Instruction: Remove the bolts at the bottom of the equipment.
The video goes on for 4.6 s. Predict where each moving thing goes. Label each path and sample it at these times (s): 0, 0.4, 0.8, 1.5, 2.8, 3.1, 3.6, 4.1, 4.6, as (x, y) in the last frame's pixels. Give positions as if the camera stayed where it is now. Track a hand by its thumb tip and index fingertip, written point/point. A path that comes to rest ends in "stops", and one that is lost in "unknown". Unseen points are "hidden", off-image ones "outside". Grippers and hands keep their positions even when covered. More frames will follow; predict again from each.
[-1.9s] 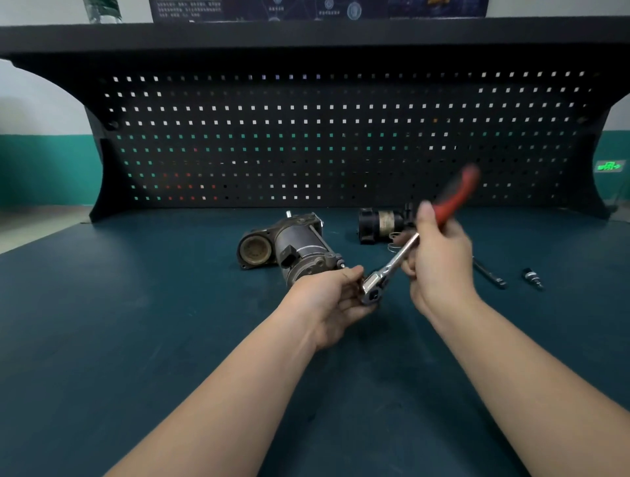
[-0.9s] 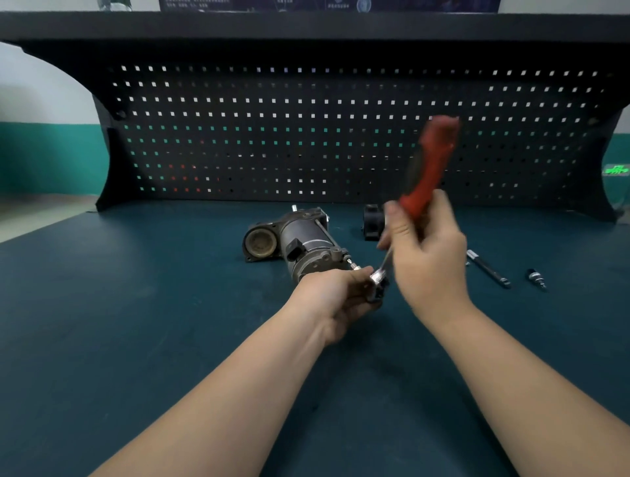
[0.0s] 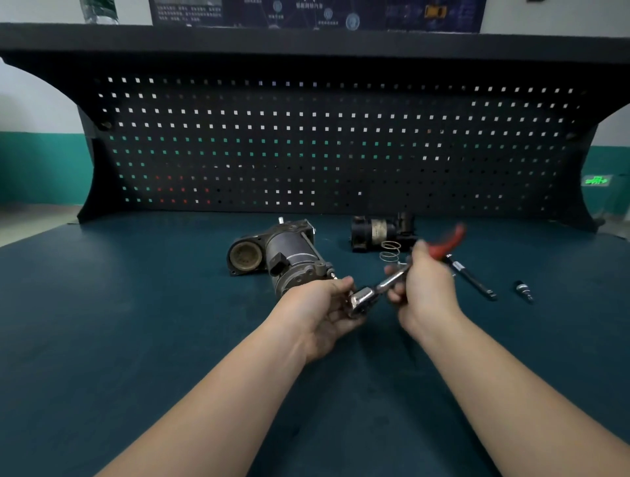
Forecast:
red-handled ratchet wrench: (411, 266) (404, 225) (366, 225) (355, 233) (412, 236) (414, 244) (370, 218) (410, 249) (403, 286)
left hand: (359, 282)/(362, 288) (357, 286)/(362, 289) (362, 288)/(369, 292) (358, 297)/(374, 294) (360, 283)/(361, 286) (362, 280)/(360, 287) (362, 281)/(363, 292) (362, 278)/(363, 290) (357, 282)/(363, 289)
right hand: (414, 243)/(405, 255) (395, 201)/(393, 217) (345, 221)/(361, 228) (329, 232)/(350, 242) (413, 208)/(403, 226) (420, 217)/(409, 232) (347, 212)/(361, 223) (415, 222)/(407, 233) (410, 263)/(404, 271)

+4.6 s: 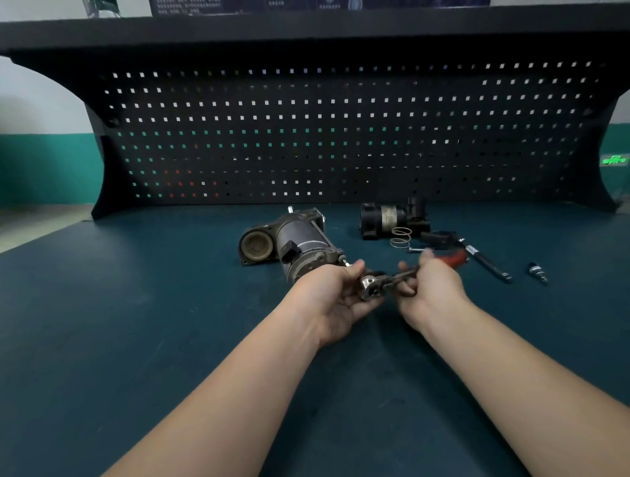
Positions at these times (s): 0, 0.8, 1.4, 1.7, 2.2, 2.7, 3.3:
red-handled ratchet wrench: (415, 270) (418, 267) (426, 230) (421, 213) (418, 251) (416, 269) (429, 259)
right hand: (422, 247)/(416, 255) (422, 244)/(414, 251) (427, 205)/(417, 222) (408, 195)/(407, 209) (412, 234)/(411, 242) (411, 250)/(409, 256) (427, 243)/(426, 251)

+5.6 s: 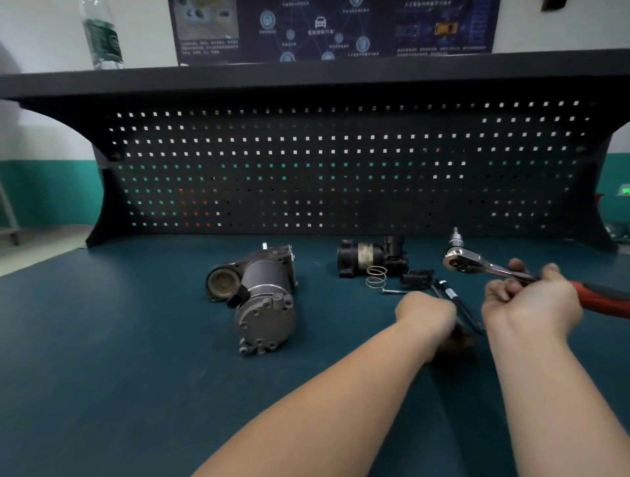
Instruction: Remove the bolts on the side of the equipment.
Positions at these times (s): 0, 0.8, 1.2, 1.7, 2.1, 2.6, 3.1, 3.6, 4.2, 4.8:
red-handled ratchet wrench: (541, 282) (435, 311) (427, 326) (429, 325) (429, 325) (424, 327) (430, 323) (408, 250) (343, 274) (357, 267)
gray cylindrical compressor motor: (264, 286) (261, 282) (259, 278) (260, 277) (285, 278) (296, 295) (308, 277) (307, 279) (309, 280) (310, 283)
left hand: (442, 307)/(446, 313) (296, 285)/(237, 306) (286, 287)/(239, 301) (281, 314)/(232, 291) (301, 352)/(275, 291) (322, 351)/(290, 277) (353, 313)/(313, 271) (279, 305)/(282, 310) (296, 299)/(298, 314) (320, 350)/(342, 347)
right hand: (535, 267)/(535, 267) (425, 303)/(425, 299) (421, 321)/(423, 327) (333, 267)/(335, 273) (318, 267)/(308, 259) (425, 299)/(437, 315) (433, 313)/(433, 316) (419, 222)/(416, 232) (364, 240)/(368, 246) (369, 235)/(372, 244)

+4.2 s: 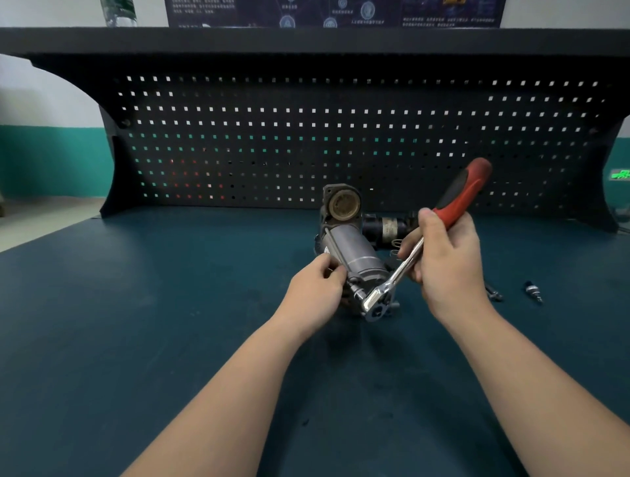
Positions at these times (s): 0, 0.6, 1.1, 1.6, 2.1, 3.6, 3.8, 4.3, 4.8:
red-handled ratchet wrench: (425, 237) (441, 231) (447, 232) (426, 233) (423, 241) (441, 288) (435, 242) (428, 308) (430, 252)
left hand: (344, 266)/(347, 280) (373, 310)/(394, 308) (386, 295)/(402, 302) (379, 299)/(395, 301) (375, 294)/(388, 309) (384, 298)/(388, 299) (380, 293)/(387, 297) (380, 288)/(388, 297) (367, 295)/(374, 299)
right hand: (424, 210)/(425, 216) (427, 205)/(432, 214) (435, 205)/(439, 213) (394, 218)/(411, 218) (385, 219)/(409, 221) (439, 262)/(439, 272) (418, 220)/(416, 241) (447, 282)/(433, 287) (404, 232)/(417, 241)

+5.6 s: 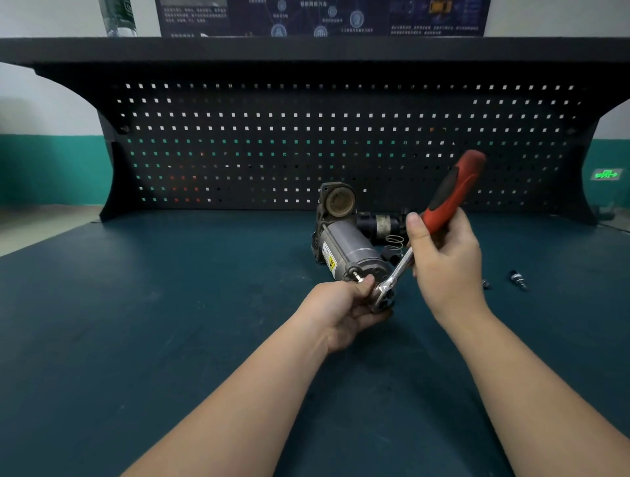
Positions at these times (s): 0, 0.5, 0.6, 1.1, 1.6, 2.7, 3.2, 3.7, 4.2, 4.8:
red-handled ratchet wrench: (427, 227) (366, 241) (368, 242) (445, 234) (438, 277) (438, 277) (441, 227) (410, 223) (385, 232) (364, 237)
left hand: (378, 281)/(384, 285) (384, 289)/(395, 288) (384, 285)/(394, 285) (397, 277)/(401, 281) (392, 280)/(395, 283) (391, 279)/(398, 283) (389, 280)/(398, 282) (389, 286)/(397, 285) (388, 289)/(401, 283) (388, 280)/(397, 275)
right hand: (410, 212)/(418, 221) (347, 253)/(357, 238) (350, 250)/(357, 240) (433, 213)/(434, 229) (443, 251)/(435, 260) (445, 252)/(442, 259) (432, 211)/(433, 222) (391, 219)/(396, 218) (364, 234)/(370, 221) (347, 246)/(352, 225)

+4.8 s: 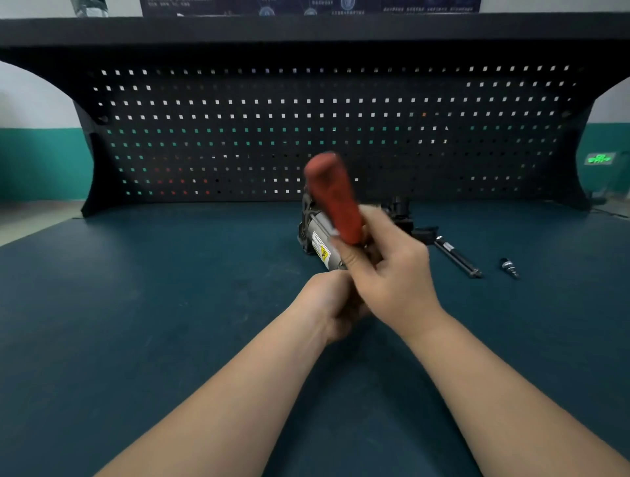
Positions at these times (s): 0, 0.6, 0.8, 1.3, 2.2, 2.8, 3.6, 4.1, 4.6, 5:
red-handled ratchet wrench: (348, 228) (377, 216) (420, 272) (431, 225) (427, 211) (425, 209) (434, 222) (401, 211) (379, 217) (435, 247)
right hand: (331, 238)/(335, 216) (358, 219)/(365, 209) (429, 246)/(424, 254) (429, 209)/(424, 220) (415, 197)/(417, 205) (410, 196)/(415, 205) (428, 205)/(427, 217) (379, 211)/(385, 215) (361, 217)/(369, 210) (433, 227)/(425, 237)

